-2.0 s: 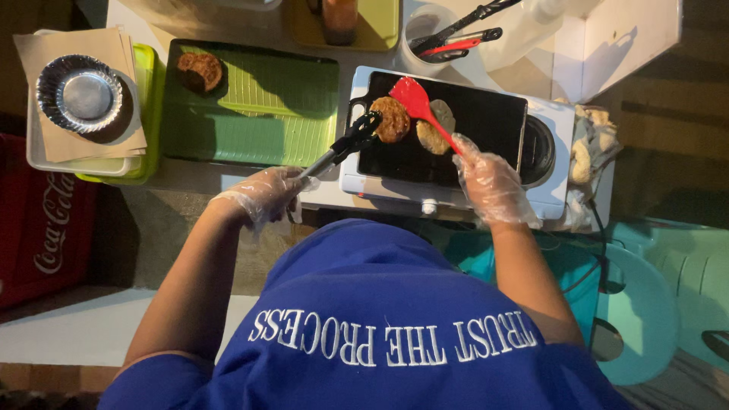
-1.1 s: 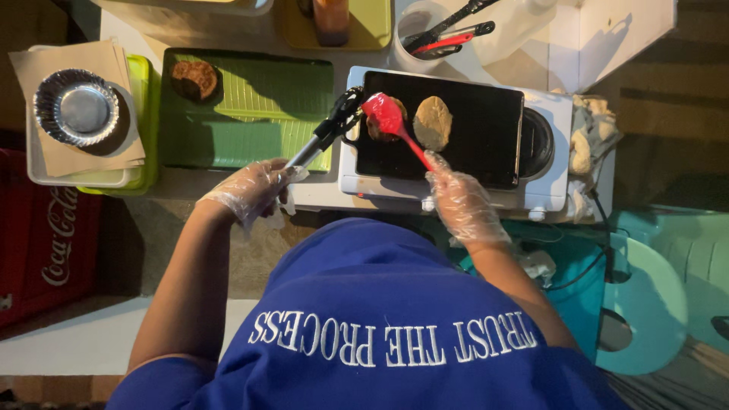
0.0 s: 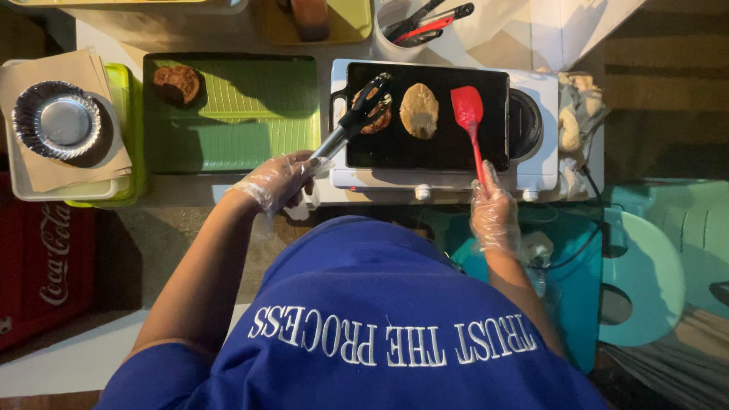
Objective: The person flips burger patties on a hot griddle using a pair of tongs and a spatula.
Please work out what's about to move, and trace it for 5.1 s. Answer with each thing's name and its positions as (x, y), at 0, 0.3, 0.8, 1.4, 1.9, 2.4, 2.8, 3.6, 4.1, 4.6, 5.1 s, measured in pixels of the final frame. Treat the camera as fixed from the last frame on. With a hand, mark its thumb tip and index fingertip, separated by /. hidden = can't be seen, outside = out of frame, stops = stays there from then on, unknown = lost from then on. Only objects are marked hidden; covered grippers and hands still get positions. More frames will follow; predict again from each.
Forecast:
metal tongs with black tips: (347, 124) (358, 125) (360, 121) (378, 118) (347, 105) (343, 102) (350, 115) (347, 112) stops
red spatula: (474, 137) (466, 138) (458, 146) (436, 142) (472, 134) (473, 128) (463, 134) (449, 131) (458, 123) (441, 128) (450, 142)
pale oval patty: (419, 110) (419, 110) (434, 110) (430, 105) (477, 95) (444, 106) stops
left hand: (313, 163)/(317, 159) (323, 160)/(328, 155) (327, 153)/(332, 147) (347, 146)/(349, 138) (315, 142)/(324, 137) (312, 144)/(321, 139) (318, 151)/(324, 147) stops
right hand: (476, 183)/(487, 160) (464, 183)/(475, 163) (454, 194)/(467, 172) (435, 184)/(445, 165) (459, 181)/(465, 167) (470, 187)/(477, 167) (466, 186)/(468, 174) (459, 179)/(464, 156) (476, 173)/(477, 147) (457, 177)/(460, 152) (461, 194)/(468, 167)

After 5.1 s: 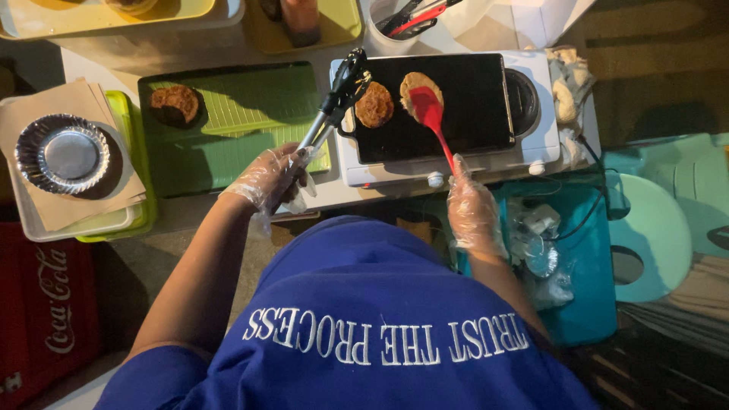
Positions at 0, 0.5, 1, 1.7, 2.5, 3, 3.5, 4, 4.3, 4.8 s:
metal tongs with black tips: (329, 112) (328, 111) (328, 116) (328, 121) (323, 116) (327, 118) (339, 133) (335, 134) stops
red spatula: (437, 132) (443, 119) (435, 95) (399, 123) (398, 123) (398, 135) (428, 111) (427, 118) (425, 121) (395, 132)
left hand: (301, 155)/(309, 152) (301, 156)/(312, 152) (309, 160)/(316, 155) (309, 162)/(308, 157) (299, 160)/(310, 156) (305, 158)/(309, 154) (311, 168)/(314, 163) stops
right hand: (455, 183)/(459, 155) (462, 170)/(464, 143) (457, 138)/(457, 110) (428, 169)/(425, 143) (424, 169)/(418, 144) (424, 169)/(421, 147) (452, 164)/(452, 135) (445, 170)/(448, 140) (441, 177)/(445, 149) (413, 184)/(411, 153)

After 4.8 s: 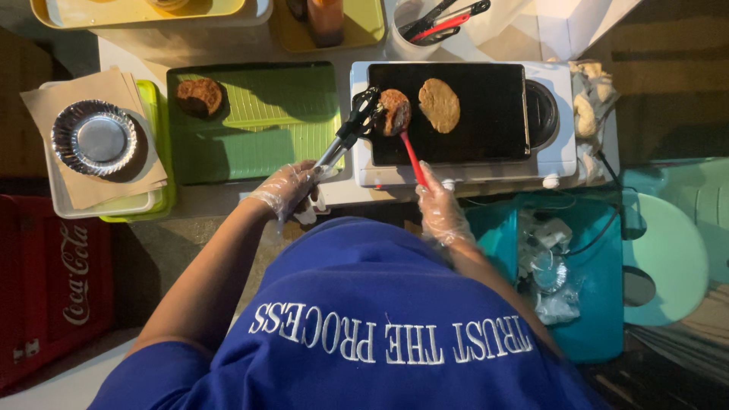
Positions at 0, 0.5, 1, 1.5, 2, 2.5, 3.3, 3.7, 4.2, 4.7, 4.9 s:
metal tongs with black tips: (344, 137) (360, 133) (324, 125) (334, 137) (329, 131) (320, 127) (325, 131) (327, 133) (336, 135) (343, 140) (352, 145)
red spatula: (406, 140) (419, 137) (404, 129) (424, 101) (432, 128) (405, 135) (400, 146) (421, 139) (435, 140) (410, 144) (407, 148)
dark browned round patty: (392, 113) (407, 108) (367, 115) (367, 115) (367, 115) (367, 115) (367, 115) (367, 115) (386, 121) (393, 117) (394, 120)
left hand: (316, 171)/(320, 166) (337, 170)/(339, 163) (298, 170)/(309, 168) (308, 174)/(314, 175) (303, 168)/(302, 162) (295, 165)/(303, 165) (297, 170)/(304, 165) (299, 170)/(307, 174) (310, 171)/(307, 166) (316, 174)/(319, 170) (323, 183)/(325, 174)
right hand: (420, 193)/(420, 162) (427, 189)/(431, 163) (435, 189)/(433, 162) (462, 148)/(458, 131) (456, 178)/(453, 164) (432, 179)/(430, 158) (428, 187)/(423, 163) (444, 183)/(441, 157) (451, 191)/(452, 163) (421, 198)/(423, 167) (414, 194)/(414, 175)

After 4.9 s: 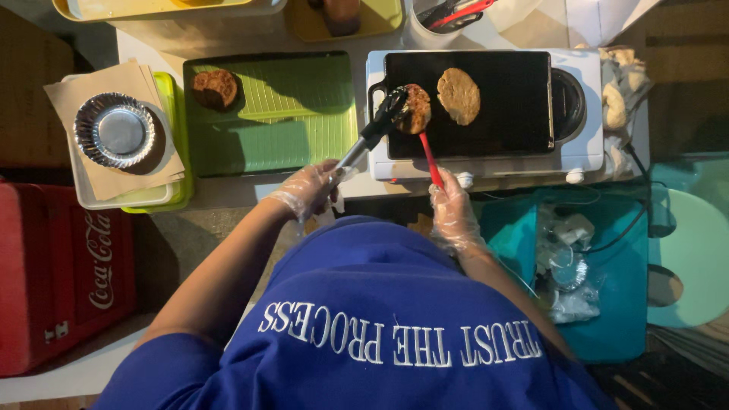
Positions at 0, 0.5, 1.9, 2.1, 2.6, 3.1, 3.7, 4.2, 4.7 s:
metal tongs with black tips: (368, 136) (346, 108) (354, 119) (358, 122) (360, 123) (227, 108) (105, 150) (305, 110) (368, 128)
red spatula: (424, 139) (427, 137) (452, 139) (442, 134) (423, 129) (320, 94) (210, 77) (496, 99) (494, 128)
dark browned round patty: (411, 109) (404, 111) (412, 111) (409, 109) (400, 105) (273, 69) (156, 66) (210, 98) (210, 98)
left hand: (338, 174)/(340, 165) (324, 148)/(333, 148) (327, 152)/(325, 149) (338, 154)/(335, 147) (331, 158)/(333, 152) (216, 164)/(226, 151) (114, 212)/(132, 197) (274, 161)/(290, 149) (336, 166)/(337, 155)
right hand: (431, 186)/(430, 166) (458, 198)/(453, 166) (478, 190)/(477, 176) (460, 184)/(461, 164) (444, 179)/(443, 163) (361, 142)/(353, 121) (248, 108)/(235, 89) (504, 159)/(508, 147) (502, 184)/(506, 165)

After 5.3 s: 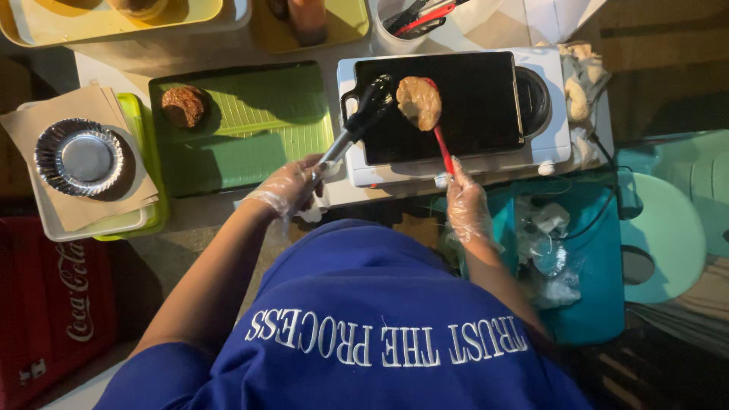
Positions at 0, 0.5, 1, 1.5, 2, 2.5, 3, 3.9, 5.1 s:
metal tongs with black tips: (351, 129) (344, 116) (354, 134) (354, 128) (369, 130) (339, 107) (330, 123) (353, 122) (357, 116)
red spatula: (437, 130) (432, 131) (428, 130) (411, 132) (424, 136) (471, 121) (457, 116) (439, 119) (445, 109)
pale oval patty: (418, 102) (411, 104) (406, 102) (401, 99) (421, 104) (472, 80) (417, 100) (407, 101) (398, 98)
left hand: (322, 169)/(326, 159) (317, 158)/(320, 147) (327, 169)/(322, 162) (330, 161)/(325, 152) (344, 161)/(339, 152) (315, 149)/(312, 139) (311, 164)/(308, 156) (330, 161)/(326, 154) (336, 154)/(333, 144)
right hand: (451, 179)/(453, 159) (442, 184)/(437, 183) (439, 180)/(437, 173) (421, 180)/(417, 177) (432, 187)/(425, 186) (468, 180)/(468, 171) (461, 177)/(469, 154) (454, 181)/(459, 168) (458, 155)/(460, 138)

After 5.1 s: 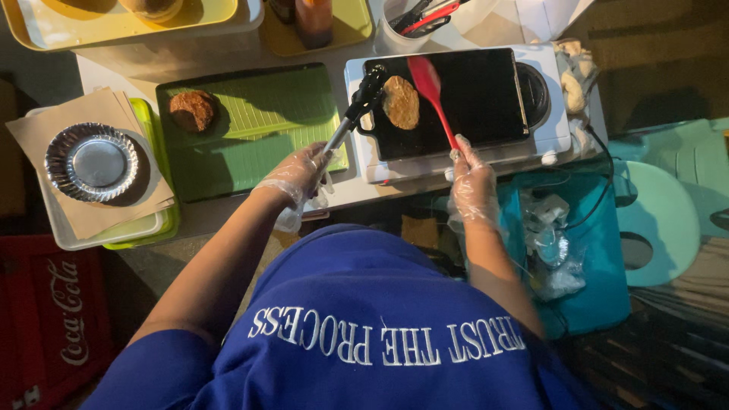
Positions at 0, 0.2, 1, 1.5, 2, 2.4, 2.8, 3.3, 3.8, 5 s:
metal tongs with black tips: (351, 117) (356, 118) (346, 115) (325, 126) (313, 130) (331, 130) (335, 135) (323, 130) stops
red spatula: (439, 108) (428, 113) (416, 92) (402, 107) (398, 122) (411, 105) (402, 115) (399, 125) (396, 120) (410, 94)
left hand: (331, 155)/(328, 146) (336, 155)/(331, 149) (335, 156)/(332, 146) (318, 169)/(316, 160) (303, 175)/(303, 163) (320, 174)/(316, 164) (322, 175)/(318, 166) (311, 175)/(312, 165) (311, 173)/(313, 165) (321, 168)/(315, 159)
right hand: (453, 154)/(455, 136) (450, 156)/(450, 138) (447, 132)/(447, 120) (437, 144)/(425, 119) (436, 160)/(429, 137) (442, 145)/(439, 123) (435, 153)/(431, 131) (433, 161)/(426, 137) (434, 157)/(427, 137) (433, 138)/(433, 109)

